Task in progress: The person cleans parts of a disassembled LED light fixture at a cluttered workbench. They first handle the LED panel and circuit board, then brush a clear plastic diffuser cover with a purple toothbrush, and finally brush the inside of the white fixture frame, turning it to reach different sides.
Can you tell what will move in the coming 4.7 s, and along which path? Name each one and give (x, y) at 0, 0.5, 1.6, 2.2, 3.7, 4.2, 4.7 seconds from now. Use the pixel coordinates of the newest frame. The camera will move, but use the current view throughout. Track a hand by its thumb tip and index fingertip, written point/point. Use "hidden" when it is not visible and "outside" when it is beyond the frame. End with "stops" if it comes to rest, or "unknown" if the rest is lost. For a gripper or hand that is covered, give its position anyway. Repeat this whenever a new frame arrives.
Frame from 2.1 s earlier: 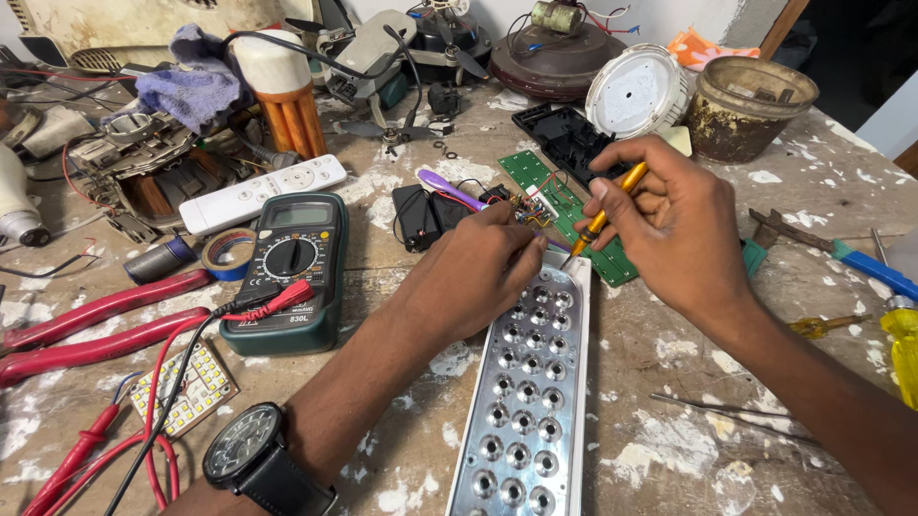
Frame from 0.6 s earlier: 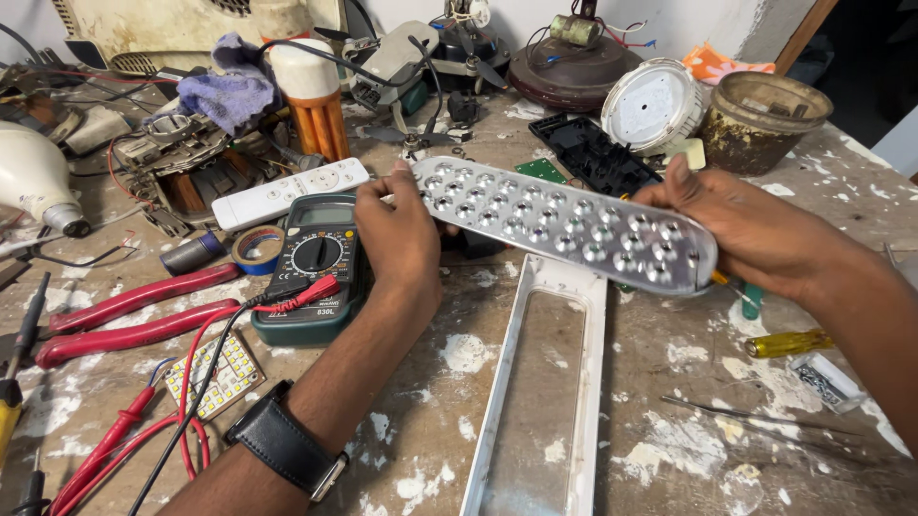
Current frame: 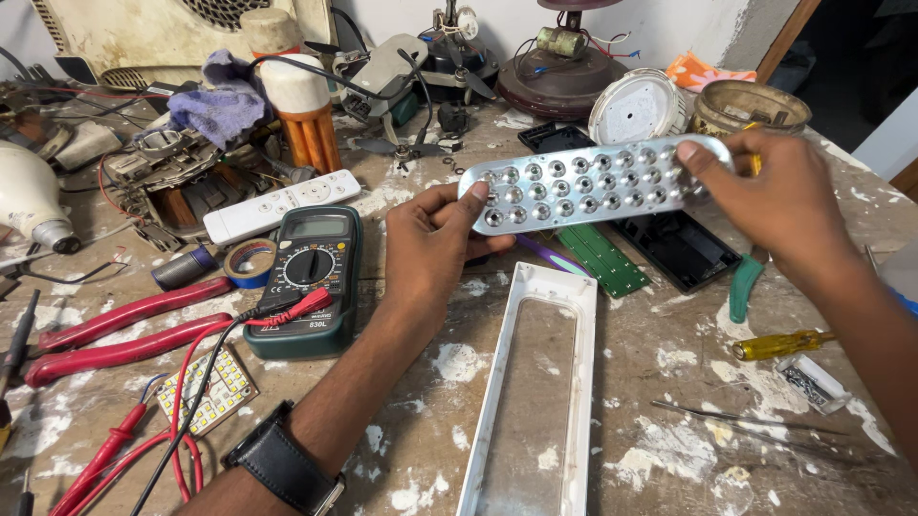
silver LED reflector panel: (595, 183) (582, 187) (569, 192) (590, 207) (628, 194) (631, 201) (637, 207)
orange precision screwdriver: (755, 161) (613, 425) (355, 470) (710, 135) (698, 174) (697, 188) (681, 157)
left hand: (478, 191)/(487, 204) (470, 188)/(481, 210) (458, 189)/(467, 207) (461, 186)/(479, 200) (528, 310)/(528, 288) (526, 314)/(527, 293) (523, 302)/(526, 292)
right hand: (687, 155)/(714, 169) (584, 461)/(619, 423) (501, 424)/(500, 312) (643, 273)/(677, 182) (637, 265)/(692, 214) (628, 270)/(699, 253) (618, 245)/(663, 189)

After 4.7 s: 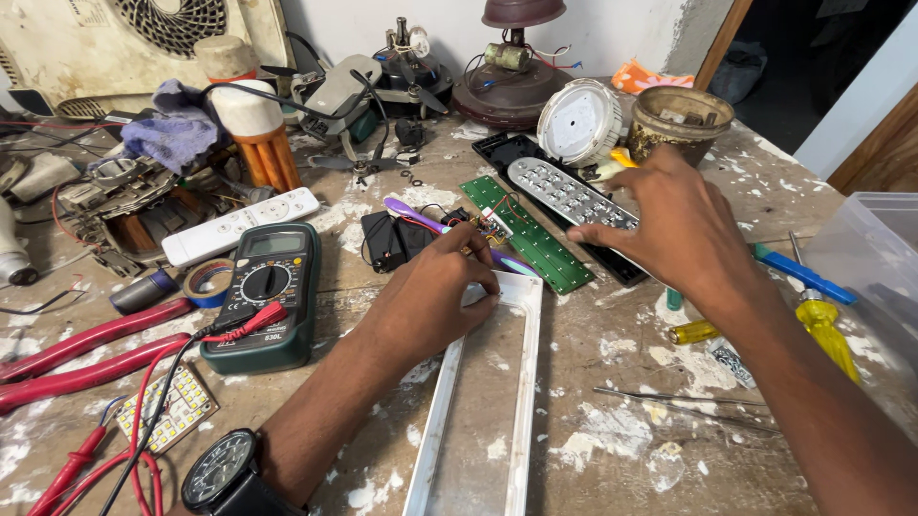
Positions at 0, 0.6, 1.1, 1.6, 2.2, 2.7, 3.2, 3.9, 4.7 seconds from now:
orange precision screwdriver: (624, 159) (530, 227) (548, 202) (595, 167) (547, 329) hidden hidden hidden hidden
clear plastic diffuser cover: (480, 409) (488, 409) (491, 390) (493, 326) (435, 284) (452, 311) (459, 309) (464, 303) (467, 305)
left hand: (486, 305)/(489, 295) (488, 294)/(499, 286) (504, 255)/(505, 236) (492, 242)/(527, 248) (435, 180)/(518, 225) (477, 211)/(528, 278) (487, 218)/(519, 268) (501, 210)/(533, 273) (502, 216)/(529, 276)
right hand: (573, 245)/(612, 189) (526, 307)/(524, 287) (528, 266)/(532, 263) (562, 188)/(557, 183) (558, 222)/(541, 220) (564, 399)/(575, 371) (531, 346)/(548, 330) (528, 426)/(526, 397) outside

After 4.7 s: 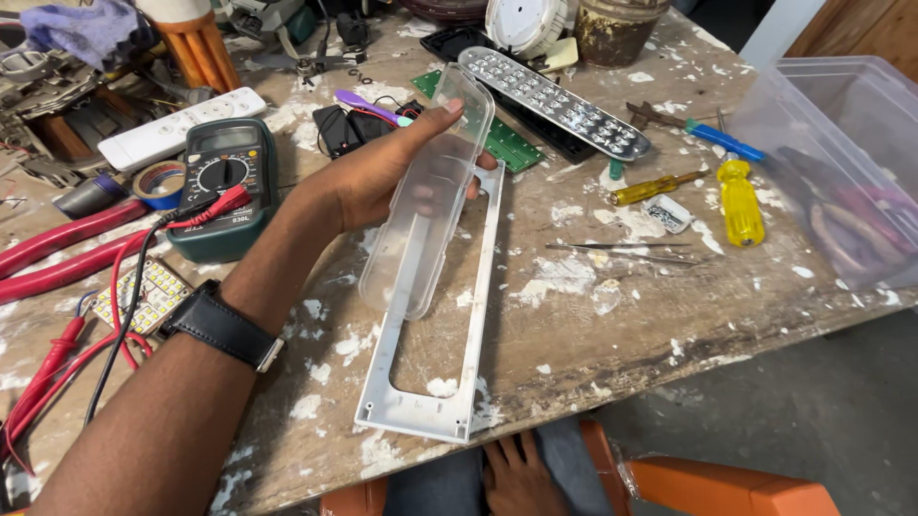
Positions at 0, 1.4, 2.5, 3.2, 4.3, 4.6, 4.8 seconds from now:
orange precision screwdriver: hidden (556, 208) (527, 192) (536, 196) (547, 194) stops
clear plastic diffuser cover: (427, 193) (437, 204) (418, 223) (388, 205) (373, 145) (360, 140) (380, 144)
purple toothbrush: (380, 112) (380, 112) (380, 112) (380, 112) (380, 112) (380, 112) (424, 129)
left hand: (455, 106)/(486, 174) (459, 113)/(490, 177) (450, 144)/(481, 183) (406, 107)/(448, 155) (303, 45)/(392, 77) (278, 40)/(372, 67) (316, 44)/(407, 77)
right hand: (489, 485)/(494, 462) (568, 186)/(569, 135) (530, 224)/(517, 193) (515, 211)/(518, 195) (567, 126)/(571, 109) (489, 152)/(489, 142) (460, 161)/(469, 145)

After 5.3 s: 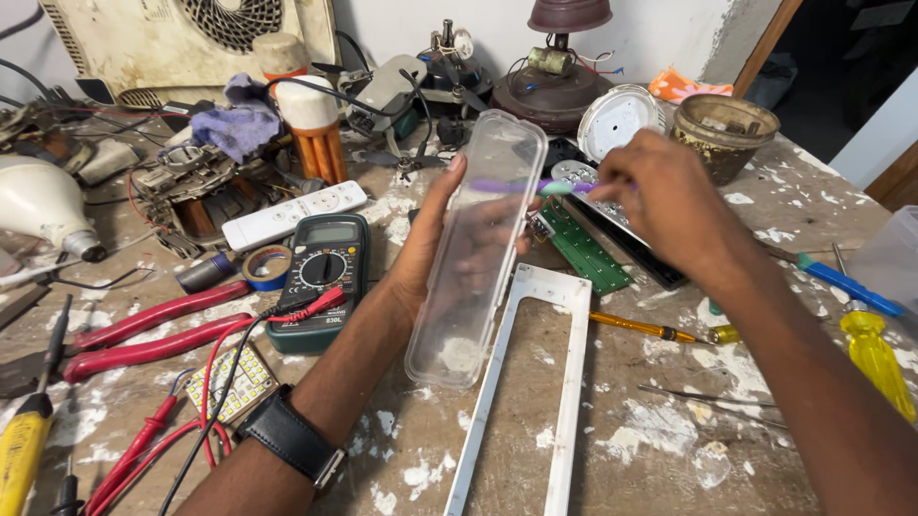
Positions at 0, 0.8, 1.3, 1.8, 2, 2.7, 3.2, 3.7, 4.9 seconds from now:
clear plastic diffuser cover: (476, 249) (488, 248) (486, 251) (489, 238) (489, 235) (473, 228) (482, 237) (496, 243) (484, 249)
purple toothbrush: (552, 188) (576, 174) (582, 157) (609, 157) (552, 246) (596, 158) (602, 160) (570, 192) (578, 178)
left hand: (453, 156)/(540, 206) (476, 177)/(541, 161) (478, 183)/(539, 165) (483, 174)/(546, 156) (498, 183)/(545, 161) (475, 174)/(533, 142) (481, 181)/(539, 149) (465, 158)/(531, 149) (462, 156)/(525, 164)
right hand: (601, 188)/(595, 181) (587, 188)/(595, 201) (589, 179)/(606, 197) (609, 171)/(615, 177) (565, 245)/(596, 256) (600, 174)/(616, 198) (603, 169)/(614, 196) (590, 198)/(615, 231) (586, 195)/(600, 216)

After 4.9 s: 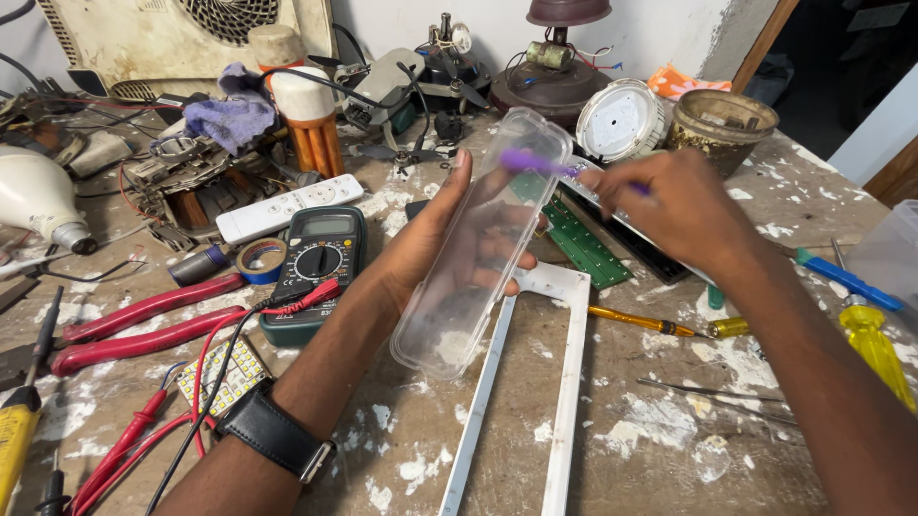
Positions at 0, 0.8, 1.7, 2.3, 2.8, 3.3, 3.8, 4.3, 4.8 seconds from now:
clear plastic diffuser cover: (482, 244) (481, 232) (488, 222) (486, 218) (468, 197) (449, 183) (456, 181) (461, 184) (441, 180)
purple toothbrush: (577, 172) (561, 191) (582, 146) (551, 218) (538, 241) (559, 255) (568, 268) (568, 225) (553, 268)
left hand: (460, 149)/(523, 159) (462, 171)/(501, 198) (459, 148)/(508, 137) (453, 146)/(501, 137) (420, 132)/(465, 113) (393, 126)/(434, 102) (401, 118)/(447, 102) (407, 119)/(449, 104) (381, 121)/(429, 105)
right hand: (585, 190)/(598, 211) (574, 205)/(571, 214) (595, 170)/(598, 191) (573, 231)/(571, 242) (551, 250)/(566, 254) (572, 273)/(581, 267) (578, 282)/(591, 276) (595, 239)/(603, 234) (567, 281)/(579, 274)

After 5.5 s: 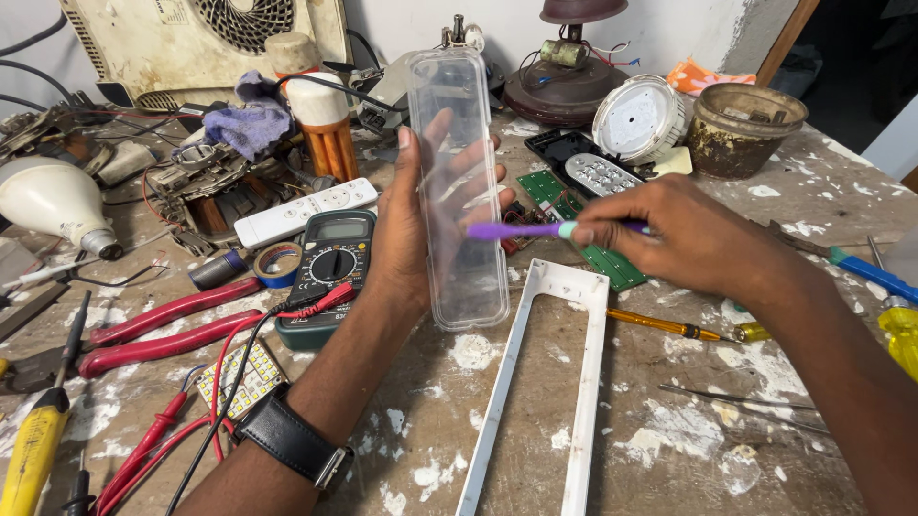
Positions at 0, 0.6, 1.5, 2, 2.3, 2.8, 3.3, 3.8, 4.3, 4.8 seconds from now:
clear plastic diffuser cover: (458, 189) (453, 188) (469, 199) (483, 204) (484, 205) (479, 203) (494, 215) (499, 223) (492, 221) (477, 213)
purple toothbrush: (562, 229) (560, 264) (557, 264) (548, 198) (543, 207) (524, 254) (569, 169) (598, 144) (586, 154) (580, 176)
left hand: (403, 131)/(443, 121) (397, 129)/(439, 116) (422, 129)/(470, 127) (435, 139)/(483, 133) (444, 152)/(495, 127) (441, 148)/(495, 128) (462, 157)/(510, 144) (478, 166)/(530, 156) (469, 157)/(520, 151) (450, 156)/(484, 147)
right hand: (591, 242)/(584, 245) (577, 268)/(568, 258) (581, 275)/(575, 275) (561, 211)/(560, 191) (555, 221)/(559, 221) (550, 264)/(543, 253) (580, 189)/(580, 182) (609, 165)/(605, 163) (601, 176)/(599, 178) (595, 186)/(596, 193)

